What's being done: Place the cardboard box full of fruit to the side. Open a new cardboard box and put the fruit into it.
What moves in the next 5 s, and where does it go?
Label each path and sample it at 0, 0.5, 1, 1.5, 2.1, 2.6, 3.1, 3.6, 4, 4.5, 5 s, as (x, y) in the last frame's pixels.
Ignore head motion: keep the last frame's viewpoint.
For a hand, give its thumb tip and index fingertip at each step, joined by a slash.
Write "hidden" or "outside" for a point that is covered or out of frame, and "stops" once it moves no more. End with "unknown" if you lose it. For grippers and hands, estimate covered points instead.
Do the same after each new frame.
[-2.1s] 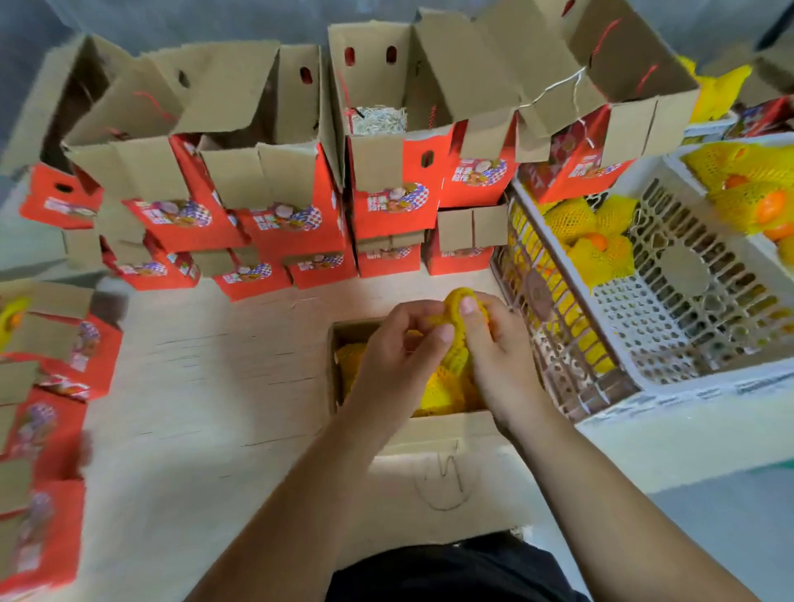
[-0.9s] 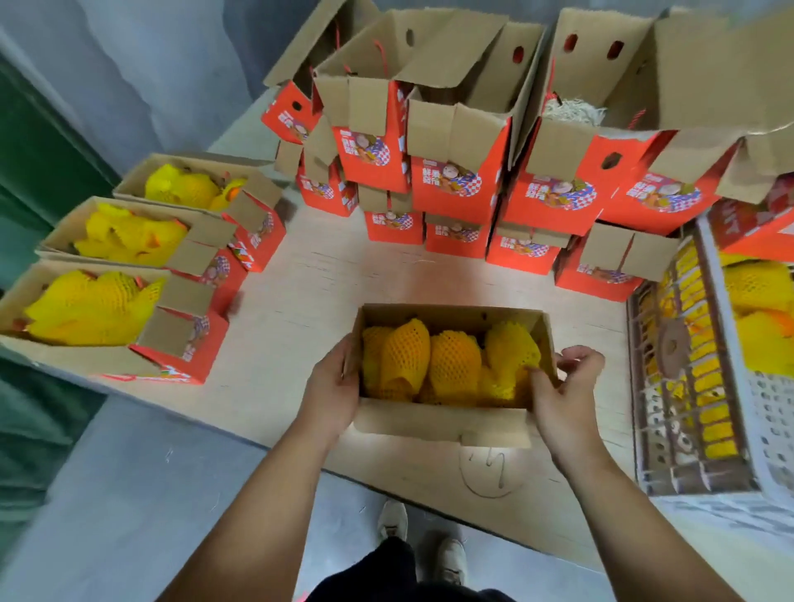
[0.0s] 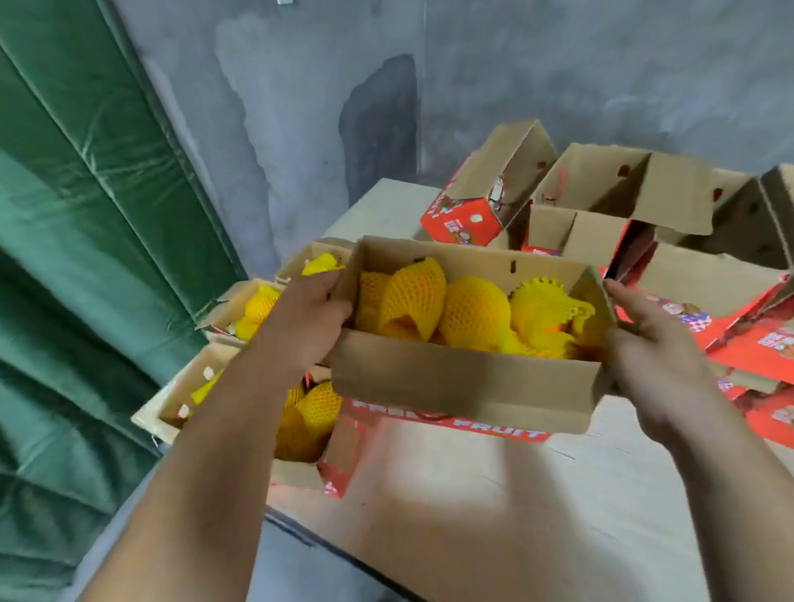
red cardboard box full of fruit: (469, 338) (345, 266) (335, 264) (335, 264) (335, 264) (335, 264) (335, 264) hidden hidden hidden hidden
orange in yellow foam net: (546, 317) (400, 240) (390, 239) (390, 239) (390, 239) (390, 239) hidden hidden hidden hidden hidden
red cardboard box with shredded paper lining: (701, 267) (701, 267) (701, 267) (701, 267) (723, 295) (734, 492) (682, 571) (663, 543) stops
left hand: (344, 314)/(361, 307) (254, 223)/(265, 207) (412, 230)/(426, 225) (702, 297)/(715, 297) (705, 277)/(706, 298) (603, 334)/(573, 329) (589, 461)/(583, 438) outside outside outside outside
right hand: (585, 334)/(575, 277) (410, 241)/(413, 211) (438, 253)/(453, 226) (704, 301)/(714, 253) outside/(784, 327) outside outside outside outside outside outside

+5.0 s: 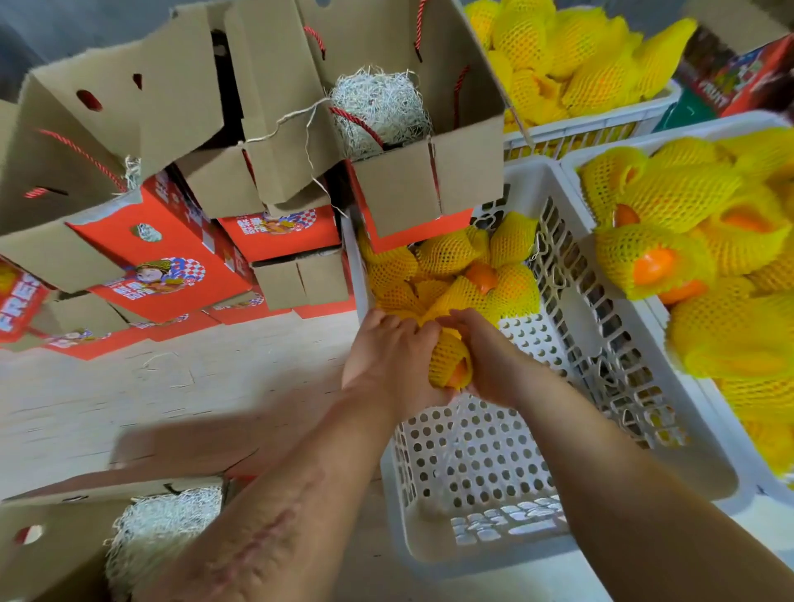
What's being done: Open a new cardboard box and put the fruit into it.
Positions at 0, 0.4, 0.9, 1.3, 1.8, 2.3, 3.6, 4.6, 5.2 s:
orange with loose yellow foam net: (480, 278) (480, 278) (480, 278) (480, 278) (475, 278) (493, 358) (416, 393) (425, 382) (432, 383)
orange in yellow foam net: (449, 360) (448, 361) (443, 356) (439, 358) (443, 358) (440, 390) (475, 504) stops
left hand: (458, 388)/(434, 330) (473, 396)/(455, 311) (476, 373)/(444, 339) (467, 376)/(432, 351) (462, 382)/(424, 358) (443, 423)/(427, 370) (444, 393)/(427, 352) (455, 395)/(405, 346) (442, 380)/(417, 353)
right hand: (441, 321)/(430, 331) (449, 323)/(432, 348) (445, 386)/(454, 340) (462, 350)/(469, 328) (487, 313)/(479, 276) (489, 358)/(504, 330) (446, 384)/(507, 331) (470, 376)/(466, 369) (455, 403)/(462, 370)

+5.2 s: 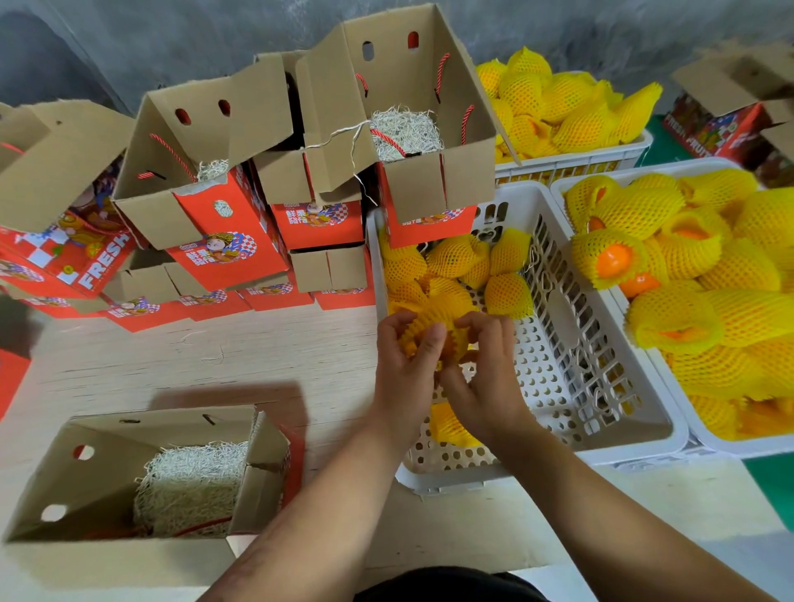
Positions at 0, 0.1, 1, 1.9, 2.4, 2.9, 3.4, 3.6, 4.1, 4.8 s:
orange with loose yellow foam net: (432, 338) (443, 330) (425, 336) (267, 371) (150, 438) (153, 465) stops
orange in yellow foam net: (453, 425) (453, 425) (453, 425) (269, 362) (155, 457) (185, 465) (198, 459) stops
orange in yellow foam net: hidden hidden hidden hidden hidden hidden hidden hidden (421, 314) (432, 302)
left hand: (439, 323)/(421, 311) (438, 327)/(430, 308) (447, 336)/(428, 318) (235, 354)/(260, 347) (108, 446)/(115, 439) (125, 433)/(146, 414) (201, 381)/(204, 382) (300, 362)/(304, 364) (413, 319)/(412, 324) (436, 331)/(434, 283)
right hand: (449, 352)/(455, 325) (465, 347)/(468, 316) (465, 346)/(461, 327) (237, 360)/(247, 341) (125, 460)/(127, 461) (163, 459)/(149, 449) (211, 389)/(200, 380) (308, 363)/(300, 354) (444, 338)/(458, 325) (435, 289)/(425, 298)

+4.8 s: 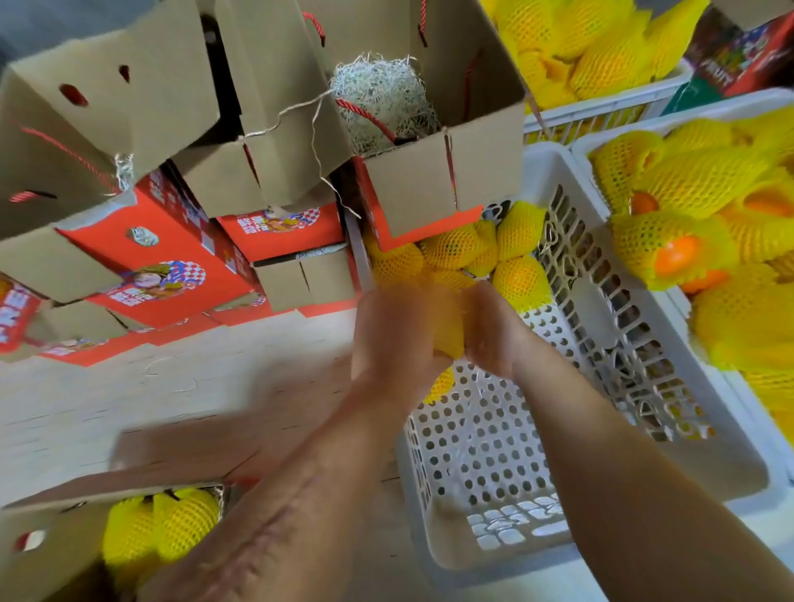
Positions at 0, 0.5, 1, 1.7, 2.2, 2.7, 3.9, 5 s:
orange in yellow foam net: (440, 320) (433, 318) (394, 328) (98, 471) (99, 520) (137, 516) (207, 517) (207, 517)
orange in yellow foam net: (457, 292) (452, 306) (447, 322) (87, 552) (185, 562) hidden hidden hidden
orange in yellow foam net: (438, 382) (438, 382) (438, 382) (438, 382) (438, 382) (438, 382) (438, 382) (471, 347)
left hand: (448, 354)/(440, 294) (484, 350)/(431, 305) (416, 327)/(388, 302) outside/(54, 474) (16, 542)/(23, 526) outside/(71, 505) (65, 535)/(95, 505) (482, 401)/(452, 310)

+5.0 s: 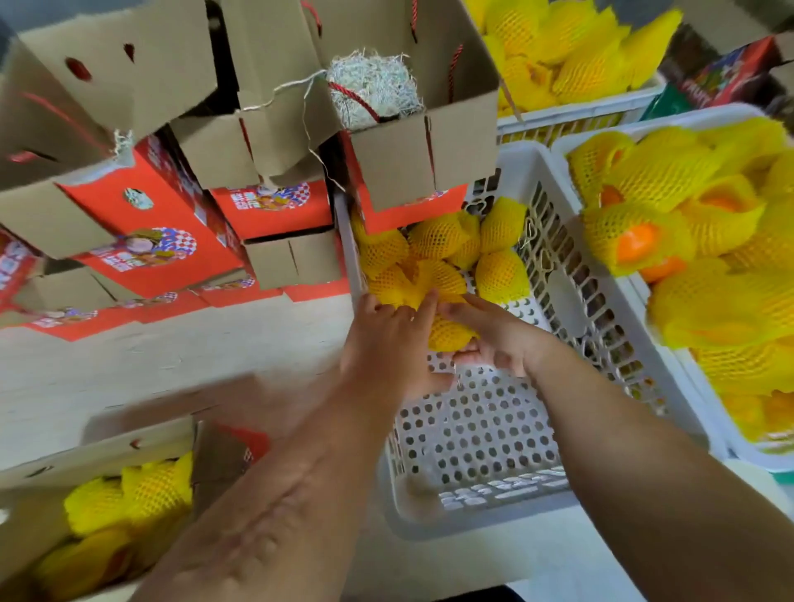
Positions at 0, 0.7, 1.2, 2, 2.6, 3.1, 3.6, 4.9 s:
orange in yellow foam net: (449, 329) (445, 335) (437, 313) (6, 484) (40, 507) (41, 503) (47, 509) hidden
orange in yellow foam net: (501, 276) (496, 282) (485, 303) (105, 460) (187, 493) hidden hidden (189, 476)
left hand: (455, 377)/(432, 291) (455, 363)/(419, 305) (474, 339)/(423, 276) outside outside/(12, 472) outside/(21, 470) outside (225, 401)/(242, 407)
right hand: (436, 307)/(441, 303) (498, 301)/(514, 266) (476, 311)/(489, 302) outside/(63, 461) (132, 562)/(166, 536) outside/(33, 503) outside/(32, 489) (245, 412)/(214, 401)

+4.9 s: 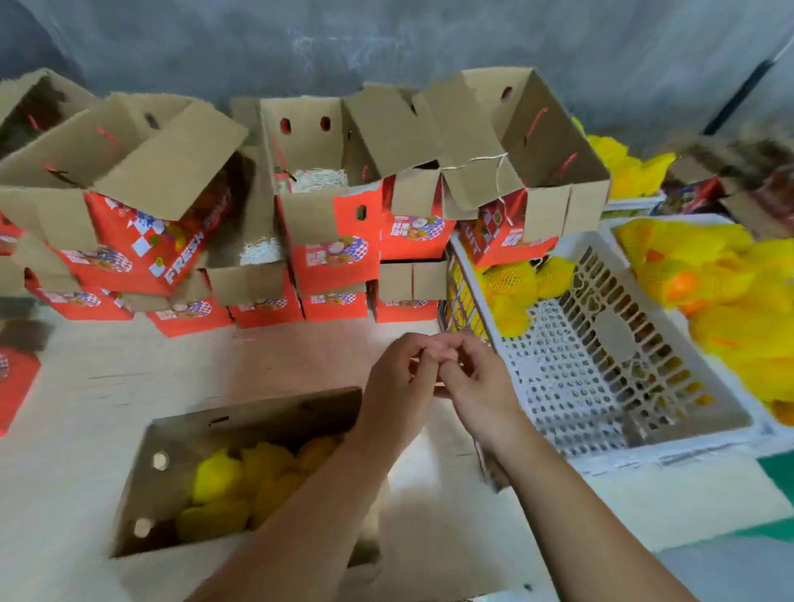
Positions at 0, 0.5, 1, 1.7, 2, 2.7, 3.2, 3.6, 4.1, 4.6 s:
orange in yellow foam net: (510, 318) (510, 318) (511, 328) (543, 307) (545, 305) (518, 307) (192, 413) (142, 453) (187, 450) (256, 459)
orange in yellow foam net: (553, 277) (553, 277) (553, 277) (557, 270) (547, 287) (558, 316) (258, 410) (243, 477) (222, 492) (222, 492)
orange in yellow foam net: hidden hidden hidden hidden hidden (565, 397) (586, 428) stops
left hand: (434, 353)/(447, 358) (532, 316)/(521, 327) (527, 316)/(520, 331) (565, 336)/(527, 287) (559, 336)/(529, 278) (553, 340)/(505, 290) (182, 404)/(208, 383) (169, 441)/(160, 422) (189, 425)/(199, 446) (234, 496)/(245, 467)
right hand: (442, 365)/(426, 353) (550, 333)/(543, 322) (518, 343)/(518, 308) (559, 292)/(552, 268) (558, 294)/(539, 269) (526, 338)/(562, 301) (253, 431)/(252, 374) (213, 477)/(237, 452) (200, 449)/(194, 443) (264, 443)/(286, 435)

